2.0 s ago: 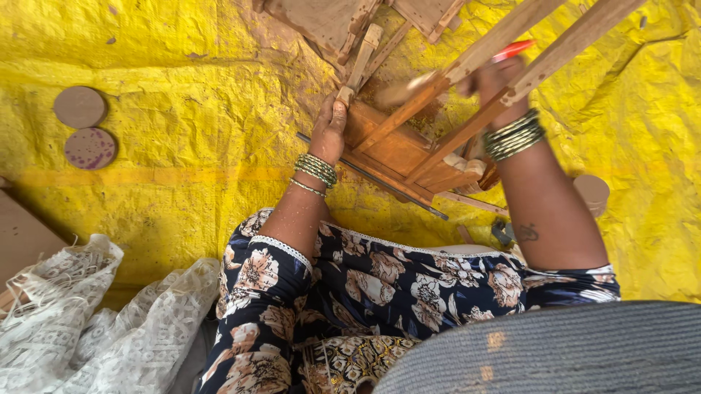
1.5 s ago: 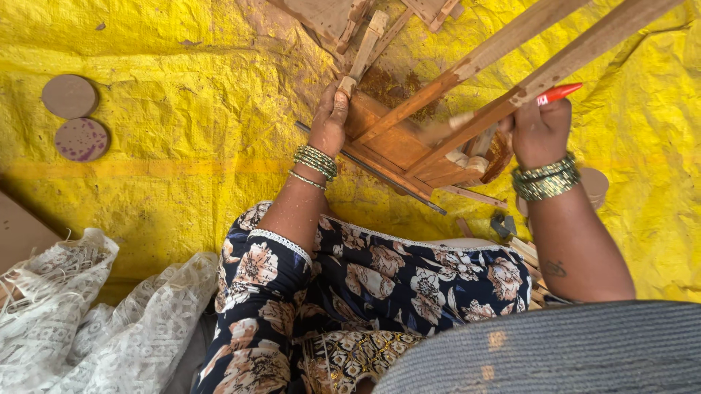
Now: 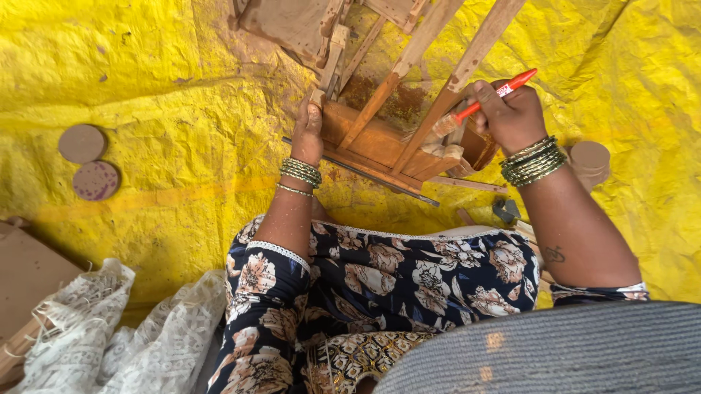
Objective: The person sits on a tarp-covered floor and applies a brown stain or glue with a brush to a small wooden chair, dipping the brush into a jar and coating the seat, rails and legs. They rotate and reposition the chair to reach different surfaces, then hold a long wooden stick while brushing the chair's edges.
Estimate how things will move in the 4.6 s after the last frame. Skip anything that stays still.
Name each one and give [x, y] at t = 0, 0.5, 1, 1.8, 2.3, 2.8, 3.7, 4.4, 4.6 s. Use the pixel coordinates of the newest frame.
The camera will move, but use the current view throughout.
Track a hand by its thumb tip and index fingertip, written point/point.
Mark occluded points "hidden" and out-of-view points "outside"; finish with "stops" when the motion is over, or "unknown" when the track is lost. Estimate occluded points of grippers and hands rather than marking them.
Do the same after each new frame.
paintbrush with orange-red handle: [480, 105] [463, 106] [456, 120] [455, 200] [465, 212] [456, 203] [471, 189] [469, 133] [482, 125]
left hand: [314, 102]/[316, 92] [313, 102]/[316, 90] [314, 102]/[314, 90] [315, 98]/[319, 85] [317, 110]/[321, 98] [315, 114]/[315, 101] [311, 101]/[316, 94] [315, 116]/[319, 115] [317, 118]/[320, 111]
right hand: [480, 87]/[474, 101] [461, 83]/[465, 102] [453, 95]/[456, 110] [457, 195]/[460, 203] [461, 199]/[461, 203] [453, 193]/[456, 198] [467, 172]/[467, 180] [464, 108]/[476, 127] [477, 103]/[480, 121]

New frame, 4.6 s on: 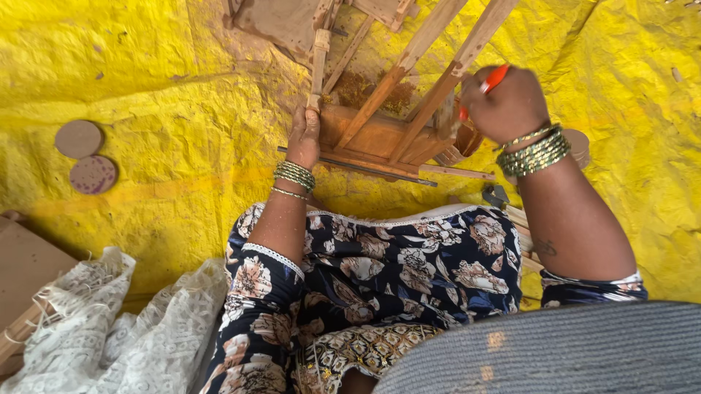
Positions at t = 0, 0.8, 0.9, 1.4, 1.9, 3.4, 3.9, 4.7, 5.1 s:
small wooden chair-like frame with two long poles: [376, 135] [376, 136] [376, 135] [378, 137] [380, 135] [375, 136] [357, 140] stops
paintbrush with orange-red handle: [469, 107] [483, 113] [488, 105] [474, 104] [387, 90] [503, 137] [465, 144] [472, 146] [473, 146]
left hand: [313, 109]/[314, 104] [311, 109]/[312, 101] [310, 109]/[310, 99] [314, 112]/[314, 101] [315, 109]/[319, 102] [301, 113]/[309, 101] [284, 116]/[296, 108] stops
right hand: [463, 87]/[467, 104] [477, 94]/[475, 109] [488, 79]/[482, 95] [478, 88]/[473, 94] [400, 78]/[398, 87] [524, 113]/[518, 122] [457, 134]/[463, 137] [481, 132]/[475, 134] [480, 133]/[473, 137]

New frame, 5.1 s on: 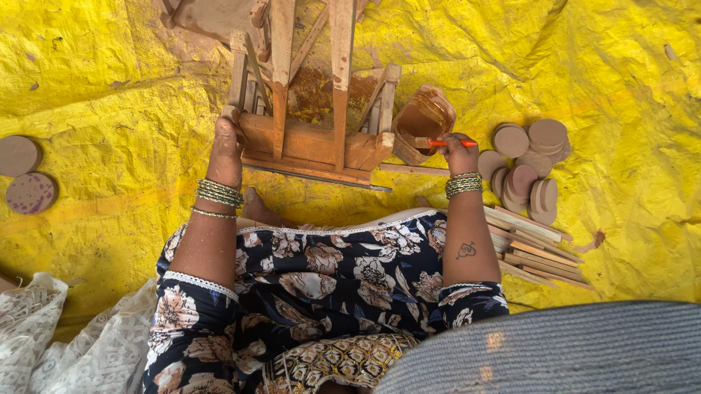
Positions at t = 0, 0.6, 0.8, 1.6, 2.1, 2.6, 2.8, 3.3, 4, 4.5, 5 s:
paintbrush with orange-red handle: [438, 143] [441, 138] [449, 136] [451, 131] [459, 113] [481, 95] [471, 113] [454, 118] [449, 124] [441, 131] [440, 136]
right hand: [444, 128]/[437, 133] [452, 124]/[444, 127] [456, 121]/[449, 125] [455, 118]/[446, 124] [492, 120]/[474, 114] [513, 109]/[499, 100] [504, 119]/[487, 114] [482, 123]/[472, 120] [477, 116]/[467, 119] [454, 126]/[444, 127] [448, 134]/[441, 134]

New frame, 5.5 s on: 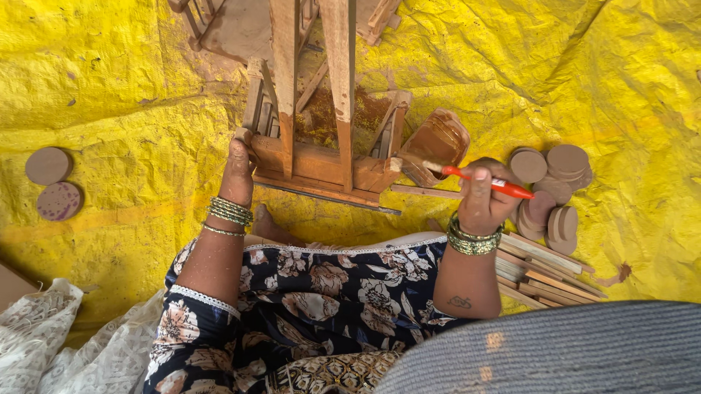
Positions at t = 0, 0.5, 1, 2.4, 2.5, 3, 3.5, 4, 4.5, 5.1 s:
small wooden chair-like frame with two long poles: [317, 164] [314, 164] [314, 164] [311, 164] [311, 162] [308, 165] [304, 164] [302, 165] [304, 164] [310, 164]
paintbrush with orange-red handle: [462, 174] [471, 163] [470, 164] [463, 176] [461, 170] [458, 188] [453, 155] [459, 147] [431, 144] [462, 142]
left hand: [234, 147]/[249, 130] [231, 148]/[246, 130] [232, 145]/[248, 130] [229, 147]/[242, 130] [230, 147]/[242, 130] [227, 146]/[240, 131] [221, 145]/[238, 127] [229, 144]/[230, 127] [234, 145]/[238, 128] [243, 143]/[246, 129]
right hand: [480, 172]/[470, 175] [500, 163]/[486, 170] [504, 167]/[491, 170] [495, 174]/[483, 182] [493, 165]/[481, 176] [473, 190]/[463, 195] [486, 155]/[475, 162] [489, 147]/[479, 152] [442, 150]/[437, 149] [470, 144]/[464, 142]

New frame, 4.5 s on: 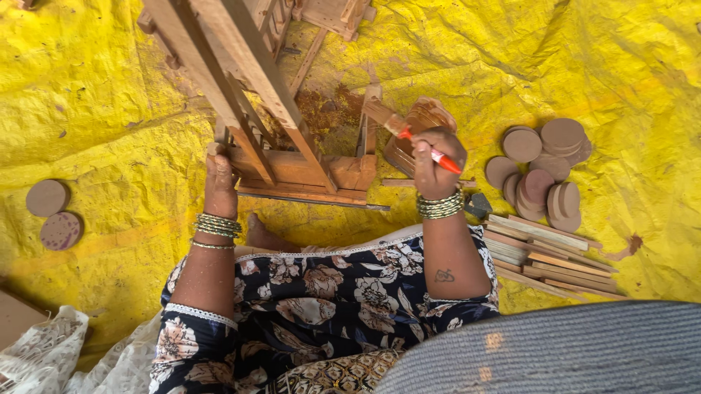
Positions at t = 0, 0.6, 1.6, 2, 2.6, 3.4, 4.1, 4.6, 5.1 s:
small wooden chair-like frame with two long poles: [292, 169] [298, 167] [301, 167] [302, 167] [300, 167] [313, 167] [318, 165] [325, 160] [335, 159]
paintbrush with orange-red handle: [411, 136] [443, 130] [404, 133] [413, 136] [424, 141] [429, 131] [416, 94] [379, 73] [282, 78]
left hand: [218, 157]/[223, 140] [227, 155]/[231, 140] [229, 157]/[234, 140] [229, 156]/[234, 139] [227, 156]/[231, 139] [239, 153]/[241, 138] [248, 149]/[251, 134] [242, 141]/[261, 135] [232, 144]/[267, 128]
right hand: [422, 140]/[418, 139] [451, 131]/[445, 129] [410, 150]/[407, 145] [422, 149]/[422, 143] [426, 152]/[427, 146] [431, 135]/[430, 132] [421, 83]/[420, 88] [390, 68]/[387, 68] [293, 44]/[290, 52]

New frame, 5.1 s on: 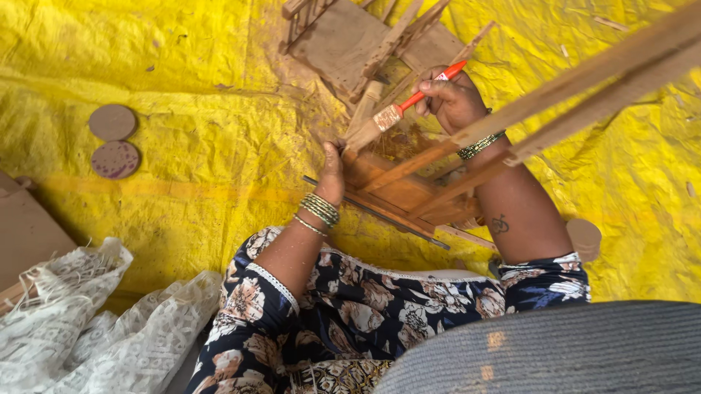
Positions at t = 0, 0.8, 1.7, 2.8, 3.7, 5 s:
paintbrush with orange-red handle: [403, 106] [401, 107] [392, 95] [428, 98] [427, 121] [424, 112]
left hand: [326, 142]/[350, 139] [331, 147]/[338, 133] [322, 151]/[321, 136] [320, 150]/[328, 136] [323, 147]/[333, 134] [327, 144]/[337, 130]
right hand: [428, 85]/[422, 89] [420, 81]/[417, 87] [400, 71]/[397, 75] [442, 88]/[441, 91] [436, 127]/[437, 124] [431, 120]/[429, 116]

